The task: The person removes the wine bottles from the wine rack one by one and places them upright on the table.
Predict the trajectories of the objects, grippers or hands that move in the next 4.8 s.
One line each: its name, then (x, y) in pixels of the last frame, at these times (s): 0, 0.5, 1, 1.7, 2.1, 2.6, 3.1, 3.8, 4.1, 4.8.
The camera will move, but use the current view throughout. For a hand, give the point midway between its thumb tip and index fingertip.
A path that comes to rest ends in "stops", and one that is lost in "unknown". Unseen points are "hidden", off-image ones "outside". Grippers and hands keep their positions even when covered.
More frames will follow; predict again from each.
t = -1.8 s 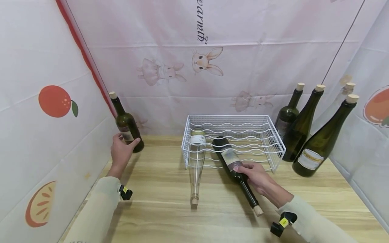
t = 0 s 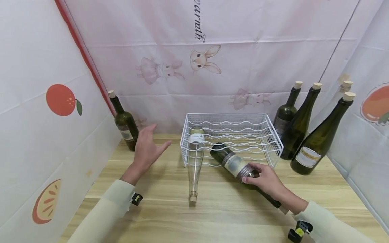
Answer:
dark green wine bottle with cork: (241, 171) (241, 171) (242, 172) (244, 170) (245, 169) (243, 169) (242, 167) (239, 168) (235, 165) (227, 163)
left hand: (161, 134) (171, 137) (180, 139) (198, 151) (211, 159) (221, 162) (224, 163) (227, 163) (224, 162) (215, 161)

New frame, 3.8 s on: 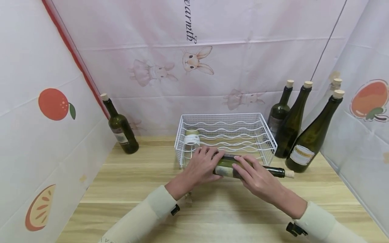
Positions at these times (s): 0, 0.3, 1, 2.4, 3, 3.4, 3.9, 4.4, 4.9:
dark green wine bottle with cork: (233, 167) (229, 165) (221, 163) (196, 139) (175, 132) (160, 133) (149, 135) (143, 137) (138, 137)
left hand: (221, 163) (218, 162) (210, 161) (181, 148) (167, 144) (155, 142) (148, 142) (141, 143) (136, 142)
right hand: (233, 169) (231, 167) (228, 171) (212, 166) (202, 169) (196, 171) (194, 174) (190, 175) (188, 176)

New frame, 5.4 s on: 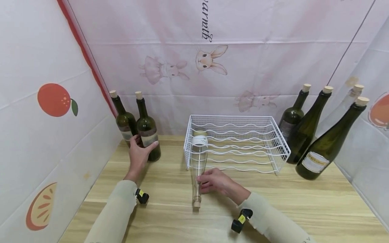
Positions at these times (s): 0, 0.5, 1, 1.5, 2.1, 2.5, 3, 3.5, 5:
clear glass wine bottle with cork: (198, 162) (198, 162) (198, 161) (198, 162) (199, 163) (201, 163) (204, 165) (208, 168) (225, 164)
left hand: (145, 138) (148, 135) (149, 134) (149, 134) (146, 134) (145, 135) (147, 136) (149, 138) (168, 148)
right hand: (194, 179) (194, 178) (193, 177) (192, 177) (195, 179) (197, 179) (201, 183) (208, 188) (234, 182)

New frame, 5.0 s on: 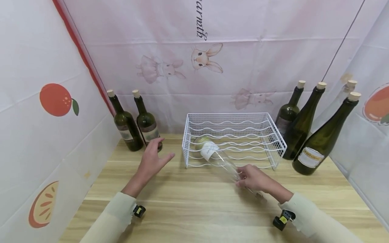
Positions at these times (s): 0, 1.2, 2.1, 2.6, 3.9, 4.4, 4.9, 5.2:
clear glass wine bottle with cork: (222, 161) (220, 168) (225, 168) (224, 165) (223, 159) (215, 154) (210, 149) (205, 145)
left hand: (167, 146) (187, 158) (214, 166) (221, 168) (217, 157) (211, 153) (204, 149) (200, 146)
right hand: (233, 179) (243, 173) (244, 169) (243, 165) (246, 155) (270, 138) (277, 131) (275, 132)

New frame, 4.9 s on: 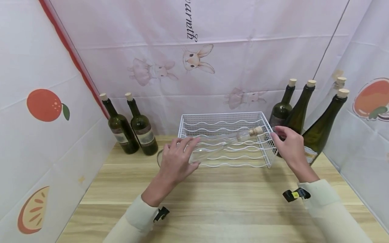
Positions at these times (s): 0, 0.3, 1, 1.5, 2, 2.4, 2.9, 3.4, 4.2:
clear glass wine bottle with cork: (204, 149) (198, 146) (181, 133) (163, 128) (159, 132) (160, 133) (159, 131) (160, 128) (160, 127)
left hand: (197, 149) (193, 147) (174, 135) (162, 134) (159, 136) (159, 137) (159, 135) (159, 133) (159, 138)

